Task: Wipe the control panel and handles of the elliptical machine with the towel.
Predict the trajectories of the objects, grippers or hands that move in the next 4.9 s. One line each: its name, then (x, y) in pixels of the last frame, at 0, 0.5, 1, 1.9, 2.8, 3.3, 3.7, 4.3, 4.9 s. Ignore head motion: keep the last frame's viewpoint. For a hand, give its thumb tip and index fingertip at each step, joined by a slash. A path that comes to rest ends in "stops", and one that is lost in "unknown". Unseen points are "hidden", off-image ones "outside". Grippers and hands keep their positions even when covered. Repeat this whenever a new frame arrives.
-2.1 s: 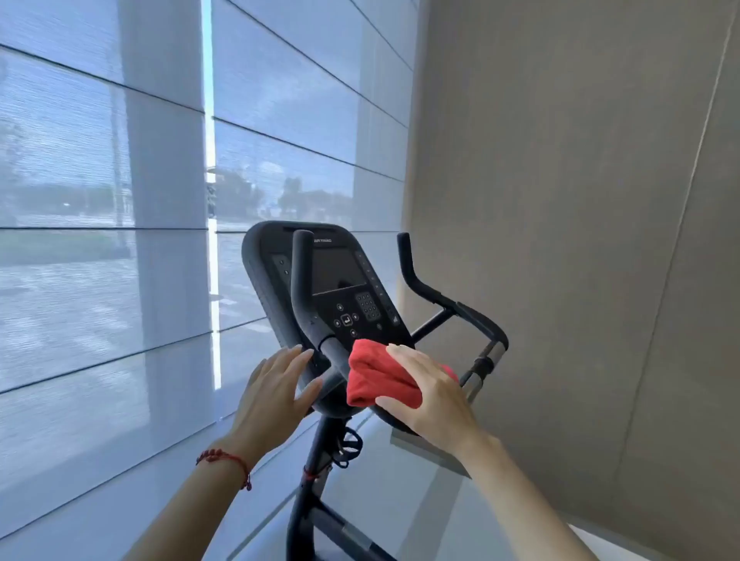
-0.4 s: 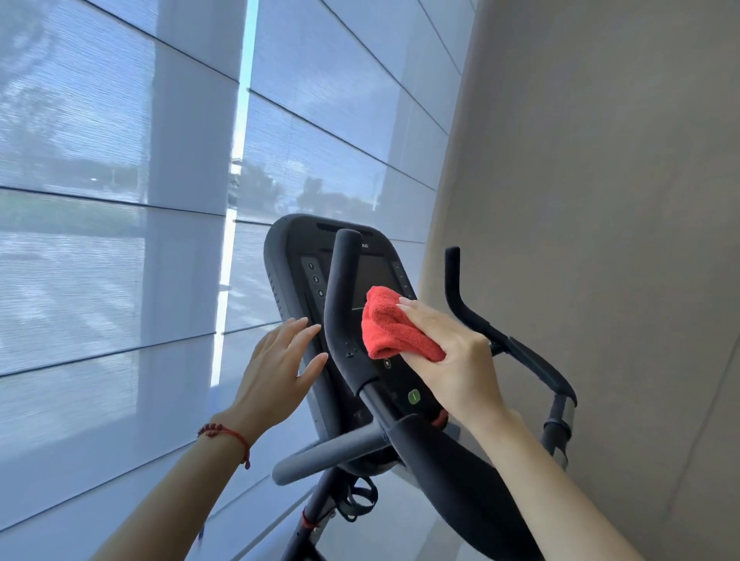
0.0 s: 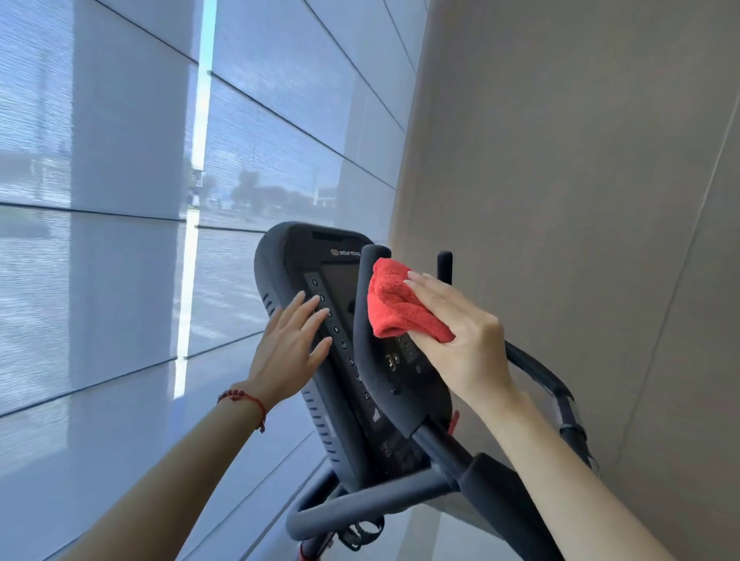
red towel: (401, 303) (390, 302) (384, 297) (416, 405) (393, 238) (373, 238) (368, 331) (379, 362) (374, 391)
left hand: (329, 335)/(322, 314) (336, 332)/(331, 316) (336, 333)/(330, 314) (333, 335)/(326, 317) (335, 330)/(329, 321) (334, 329)/(328, 321) (334, 330)/(329, 318) (333, 337)/(329, 320) (324, 363)/(328, 325)
right hand: (406, 318)/(407, 277) (376, 317)/(368, 293) (370, 315)/(358, 289) (428, 408)/(411, 371) (395, 246)/(385, 212) (372, 239)/(357, 211) (378, 331)/(358, 306) (387, 366)/(362, 347) (388, 400)/(365, 365)

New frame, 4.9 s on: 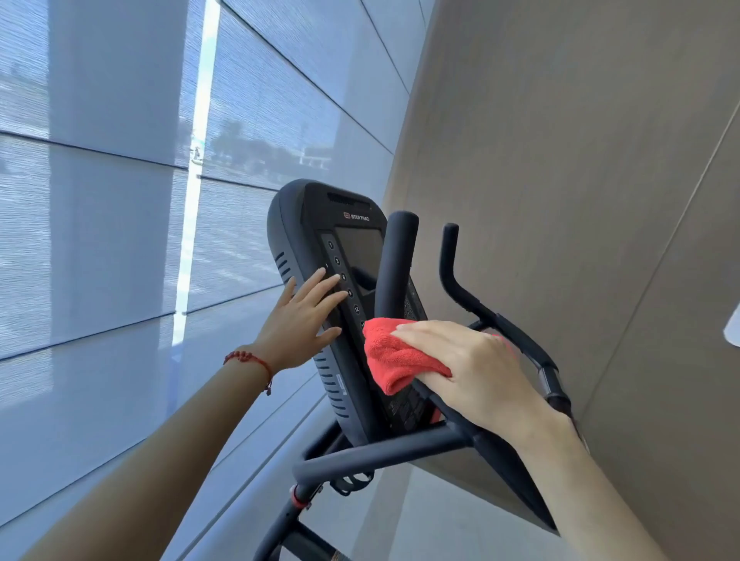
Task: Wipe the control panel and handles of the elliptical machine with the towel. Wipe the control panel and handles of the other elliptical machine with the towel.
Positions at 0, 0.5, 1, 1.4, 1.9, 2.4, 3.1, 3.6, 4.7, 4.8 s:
red towel: (402, 355) (351, 429) outside outside outside outside hidden outside outside outside
left hand: (338, 326)/(343, 289) (284, 409)/(278, 360) outside outside outside outside unknown
right hand: (415, 365)/(394, 330) (375, 437)/(357, 396) outside outside outside unknown

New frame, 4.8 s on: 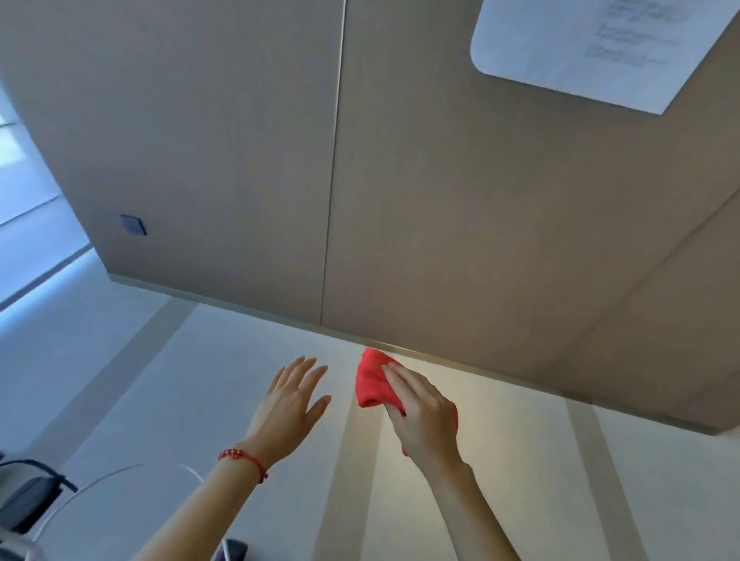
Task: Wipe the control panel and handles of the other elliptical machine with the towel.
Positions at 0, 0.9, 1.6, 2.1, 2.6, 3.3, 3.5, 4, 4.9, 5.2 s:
red towel: (380, 383) (201, 184) outside outside outside outside outside outside outside outside
left hand: (334, 389)/(324, 368) (173, 201)/(151, 212) outside outside outside outside outside outside outside outside
right hand: (384, 395)/(384, 368) (210, 182)/(195, 174) outside outside outside outside outside outside outside outside

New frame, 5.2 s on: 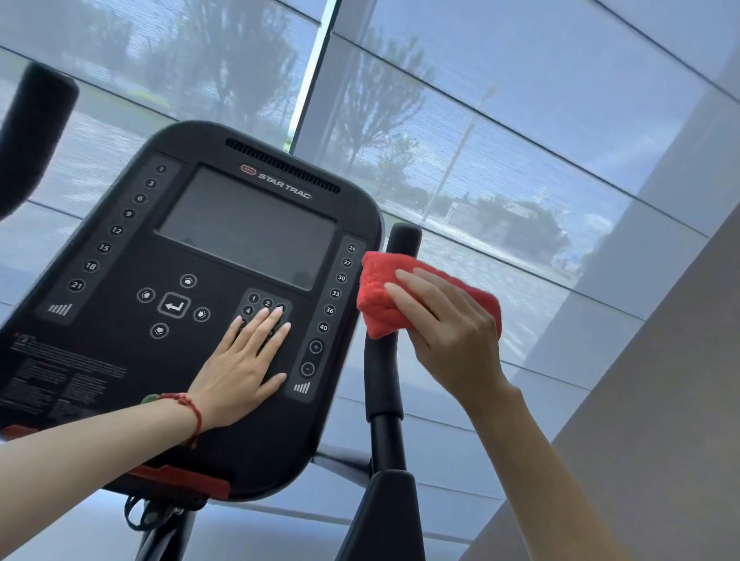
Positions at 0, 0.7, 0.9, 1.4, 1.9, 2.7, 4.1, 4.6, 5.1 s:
red towel: (413, 296) (429, 225) (421, 226) (421, 240) (386, 348) (383, 370) outside outside outside
left hand: (289, 363)/(280, 323) (288, 360)/(280, 322) (287, 360)/(280, 323) (287, 366)/(280, 324) (284, 373)/(280, 324) (284, 378)/(280, 327) outside/(470, 491) outside outside
right hand: (414, 291)/(396, 280) (444, 230)/(430, 196) (434, 235)/(414, 203) (442, 249)/(419, 217) (394, 358)/(366, 334) (409, 373)/(382, 345) outside outside outside

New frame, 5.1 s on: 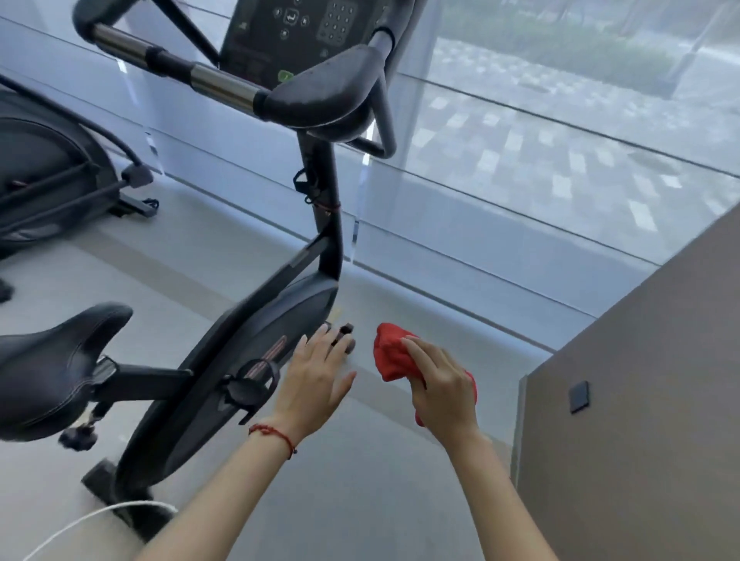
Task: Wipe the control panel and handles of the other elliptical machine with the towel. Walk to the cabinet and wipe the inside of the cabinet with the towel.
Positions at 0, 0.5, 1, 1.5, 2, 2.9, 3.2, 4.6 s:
red towel: (401, 357) (284, 435) (108, 520) outside hidden hidden hidden hidden
left hand: (356, 365)/(345, 340) (221, 455)/(215, 435) outside outside unknown
right hand: (410, 361)/(404, 340) (295, 436)/(282, 419) (131, 520)/(91, 511) outside unknown

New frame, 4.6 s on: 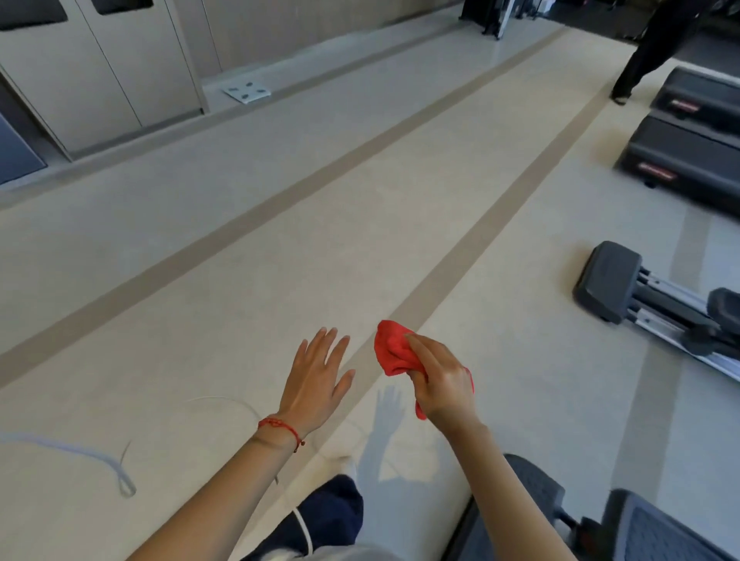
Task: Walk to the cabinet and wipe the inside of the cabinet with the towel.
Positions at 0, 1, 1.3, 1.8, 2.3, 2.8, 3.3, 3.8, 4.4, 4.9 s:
red towel: (401, 350) (321, 171) (287, 144) (216, 75) (167, 36) (111, 10) outside outside outside outside
left hand: (353, 361)/(342, 346) (300, 192)/(283, 203) (269, 163)/(254, 175) (194, 90)/(184, 101) (151, 45)/(144, 59) (93, 18)/(89, 31) outside outside outside outside
right hand: (416, 363)/(405, 342) (330, 168)/(318, 167) (295, 143)/(285, 140) (222, 71)/(215, 73) (175, 38)/(166, 30) (118, 12)/(110, 5) outside outside outside outside

